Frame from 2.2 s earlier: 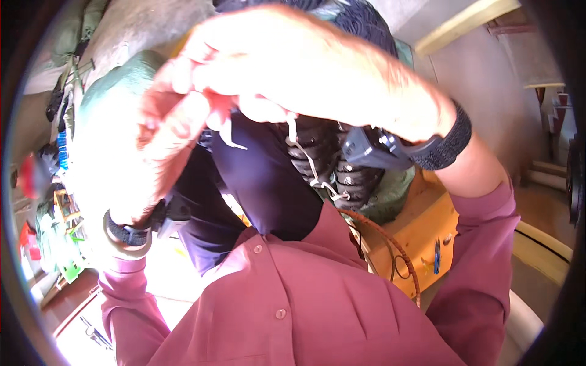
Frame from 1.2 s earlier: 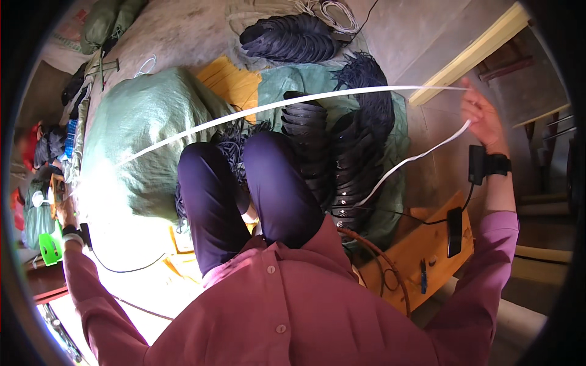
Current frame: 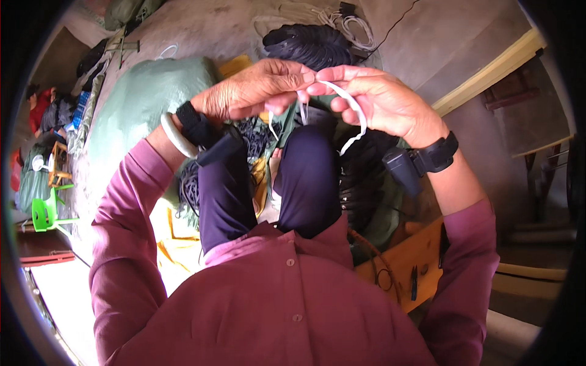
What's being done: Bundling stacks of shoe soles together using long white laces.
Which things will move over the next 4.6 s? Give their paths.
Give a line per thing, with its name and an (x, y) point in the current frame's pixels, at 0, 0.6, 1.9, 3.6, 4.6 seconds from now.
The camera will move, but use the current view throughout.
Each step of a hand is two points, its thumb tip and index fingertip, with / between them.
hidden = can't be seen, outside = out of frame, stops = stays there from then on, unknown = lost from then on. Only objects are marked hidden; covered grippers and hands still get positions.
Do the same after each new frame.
long white lace: (330, 86) (253, 68) (277, 77) (308, 91) (248, 96)
stack of black shoe pieces: (316, 117) (316, 117) (316, 117) (316, 117) (308, 142)
left hand: (310, 73)/(321, 85) (201, 71)/(211, 78) (225, 48)/(226, 52) (302, 85)/(300, 88) (293, 141)/(296, 146)
right hand: (340, 85)/(320, 78) (371, 82)/(352, 80) (368, 101)/(356, 100) (340, 149)/(336, 152) (324, 174)/(326, 177)

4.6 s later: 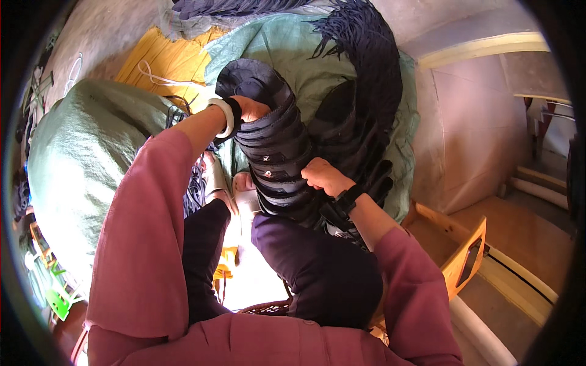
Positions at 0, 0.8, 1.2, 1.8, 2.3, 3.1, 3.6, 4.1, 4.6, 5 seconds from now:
long white lace: (174, 83) (172, 72) (170, 71) (175, 71) (178, 70) (220, 104) (257, 94) (295, 97) (307, 101) (314, 101)
stack of black shoe pieces: (273, 142) (261, 132) (257, 131) (262, 133) (268, 131) (274, 127) (299, 119) stops
left hand: (254, 126)/(260, 129) (229, 126)/(237, 126) (229, 128)/(237, 122) (240, 143)/(247, 139) (245, 140)/(251, 138) (244, 92)/(249, 87) (301, 182)/(305, 179) (293, 167)/(300, 167) (296, 174)/(300, 172) (296, 170)/(295, 166)
right hand: (305, 177)/(308, 181) (287, 145)/(285, 137) (273, 154)/(268, 148) (267, 148)/(271, 127) (282, 138)/(275, 128) (298, 162)/(296, 159) (307, 178)/(308, 178) (305, 178)/(305, 178) (309, 177)/(306, 175) (315, 174)/(314, 168)

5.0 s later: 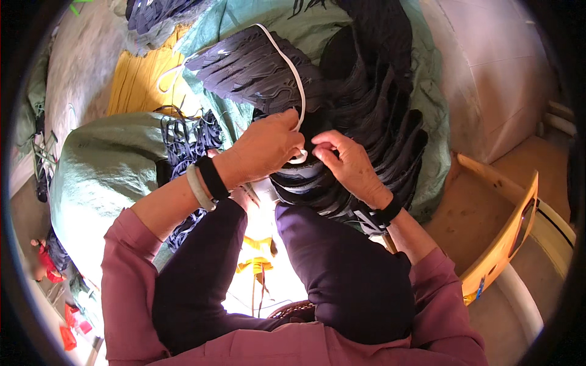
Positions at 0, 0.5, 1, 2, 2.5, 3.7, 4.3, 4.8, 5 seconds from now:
long white lace: (288, 64) (279, 62) (270, 59) (276, 81) (294, 92) (275, 85) (278, 84) (269, 84) (258, 89)
stack of black shoe pieces: (279, 90) (268, 84) (264, 85) (277, 116) (277, 116) (296, 127) (281, 115) (275, 111) (269, 119)
left hand: (296, 151)/(294, 148) (279, 139)/(275, 138) (270, 121)/(274, 122) (275, 158)/(272, 155) (289, 151)/(285, 150) (281, 154)/(293, 155) (278, 169)/(289, 162) (281, 165)/(292, 162) (277, 174)/(289, 172)
right hand: (320, 150)/(317, 142) (322, 78)/(324, 66) (292, 50)/(290, 55) (336, 115)/(336, 113) (355, 207)/(355, 210) (338, 206)/(336, 200) (330, 192)/(329, 176) (332, 188)/(329, 173) (321, 194)/(319, 178)

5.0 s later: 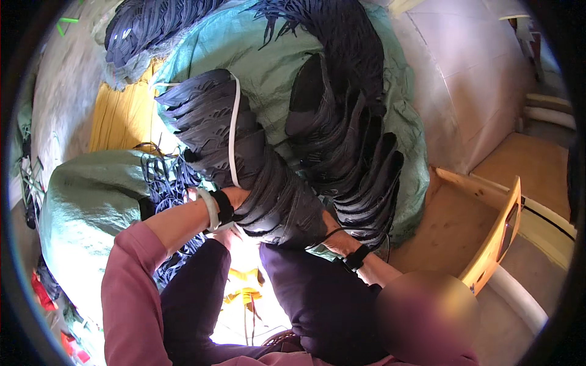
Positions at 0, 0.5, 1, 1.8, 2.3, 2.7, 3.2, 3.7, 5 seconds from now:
long white lace: (233, 124) (235, 126) (239, 129) (246, 125) (249, 91) (240, 70) (245, 104) (263, 144) (273, 136)
stack of black shoe pieces: (243, 160) (246, 160) (244, 163) (248, 166) (256, 163) (247, 156) (257, 166) (255, 172) (268, 177)
left hand: (257, 207)/(269, 205) (261, 203)/(274, 204) (263, 213)/(276, 209) (270, 194)/(275, 193) (210, 121)/(210, 110) (216, 80)/(201, 78) (236, 156)/(246, 121) (244, 184)/(250, 151) (236, 131)/(237, 122)
right hand: (302, 224)/(299, 209) (312, 214)/(304, 207) (308, 219)/(299, 211) (347, 259)/(342, 252) (332, 240)/(329, 234) (332, 234)/(327, 230) (325, 230)/(318, 227) (322, 225)/(313, 222) (416, 202)/(414, 203)

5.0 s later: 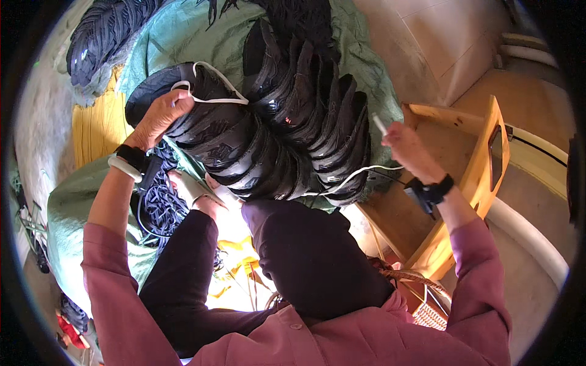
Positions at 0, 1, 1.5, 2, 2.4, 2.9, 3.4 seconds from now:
long white lace: (224, 101) (233, 64) (259, 110) (257, 117) (271, 118) (267, 111) (253, 99)
stack of black shoe pieces: (224, 137) (207, 119) stops
stack of black shoe pieces: (311, 110) (311, 110) (311, 110) (311, 110) (313, 105) (321, 100) (315, 82)
left hand: (190, 105)/(193, 99) (264, 108)/(272, 107) (306, 149)/(312, 141) (306, 150)/(307, 152) (319, 152)/(320, 155) (305, 142)/(318, 133) (312, 128)/(326, 108)
right hand: (386, 136)/(385, 139) (359, 192)/(359, 197) (363, 191)/(365, 193) (355, 191)/(354, 191) (370, 179)/(364, 177) (371, 164)/(362, 159) (371, 143)/(365, 139)

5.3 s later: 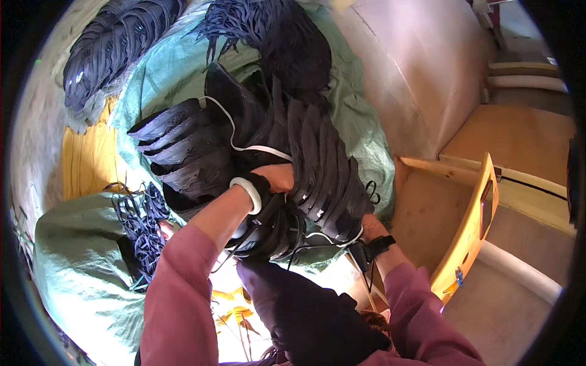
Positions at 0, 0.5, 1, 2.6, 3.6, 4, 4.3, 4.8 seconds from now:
long white lace: (252, 148) (259, 155) (251, 155) (238, 141) (215, 104) (231, 107) (217, 114) (210, 122)
stack of black shoe pieces: (307, 151) (309, 156) (304, 155) (291, 153) (286, 149) (294, 145) (281, 146) (279, 152)
left hand: (311, 191)/(323, 176) (308, 181)/(319, 174) (296, 176)/(308, 168) (288, 181)/(282, 179) (229, 128)/(227, 130) (257, 143)/(264, 139) (255, 152)/(258, 148) (257, 161)/(263, 158)
right hand: (339, 202)/(337, 192) (327, 207)/(327, 196) (324, 208)/(323, 196) (342, 178)/(340, 171) (312, 171)/(314, 179) (303, 174)/(302, 173) (293, 179)/(291, 176) (285, 173)/(279, 170)

